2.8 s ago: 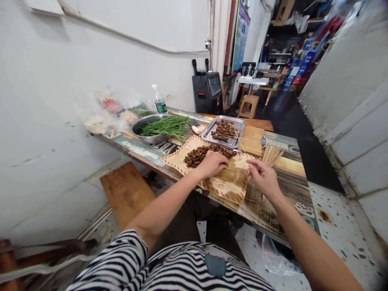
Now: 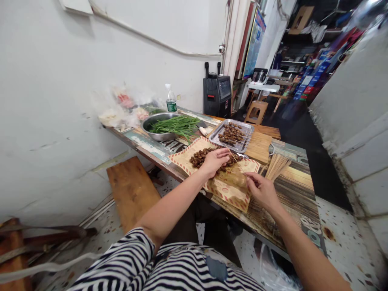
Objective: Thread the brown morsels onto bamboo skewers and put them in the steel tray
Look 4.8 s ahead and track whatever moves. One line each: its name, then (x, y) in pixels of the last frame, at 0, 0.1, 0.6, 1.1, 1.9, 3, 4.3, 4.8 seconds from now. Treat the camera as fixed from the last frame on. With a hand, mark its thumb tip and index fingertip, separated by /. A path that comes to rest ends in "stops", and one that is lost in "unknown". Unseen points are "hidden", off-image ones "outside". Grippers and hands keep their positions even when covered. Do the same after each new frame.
brown morsel: (229, 153) (227, 150) (226, 151) (228, 151) (228, 152) (219, 146) stops
left hand: (231, 158)/(230, 150) (230, 157)/(228, 147) (226, 158)/(225, 149) (228, 157)/(226, 150) (227, 153)/(226, 150) (216, 145)/(217, 146) stops

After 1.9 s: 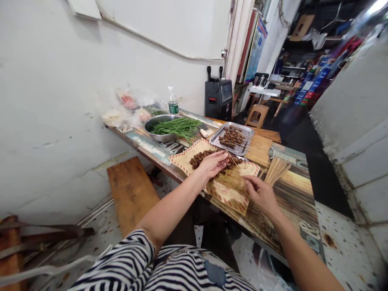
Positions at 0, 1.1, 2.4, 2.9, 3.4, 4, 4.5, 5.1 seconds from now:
brown morsel: (228, 154) (219, 148) (218, 147) (218, 147) (219, 147) (223, 148) (227, 152) (227, 154)
left hand: (227, 155)/(225, 152) (216, 147)/(218, 148) (216, 146)/(216, 147) (216, 146)/(216, 147) (217, 146)/(217, 146) (223, 149)/(223, 145) (227, 152)/(227, 148) (225, 152)/(225, 151)

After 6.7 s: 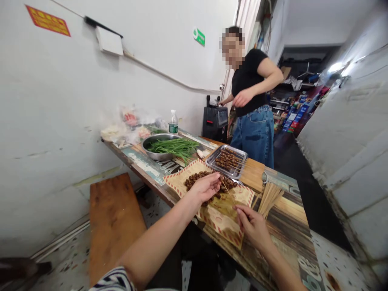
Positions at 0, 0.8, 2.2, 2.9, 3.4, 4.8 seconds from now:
bamboo skewer: (232, 200) (232, 201) (241, 213) (246, 218) (255, 218) (246, 211)
brown morsel: (220, 178) (220, 179) (231, 183) (240, 186) (237, 187) hidden
left hand: (219, 176)/(219, 175) (219, 176)/(218, 176) (231, 179)/(231, 179) (239, 182)/(238, 182) (237, 184)/(236, 183) (189, 172)/(204, 174)
right hand: (238, 212)/(232, 209) (237, 212)/(231, 209) (246, 221)/(237, 219) (247, 214)/(238, 213) (249, 228)/(243, 222) (239, 215)/(239, 213)

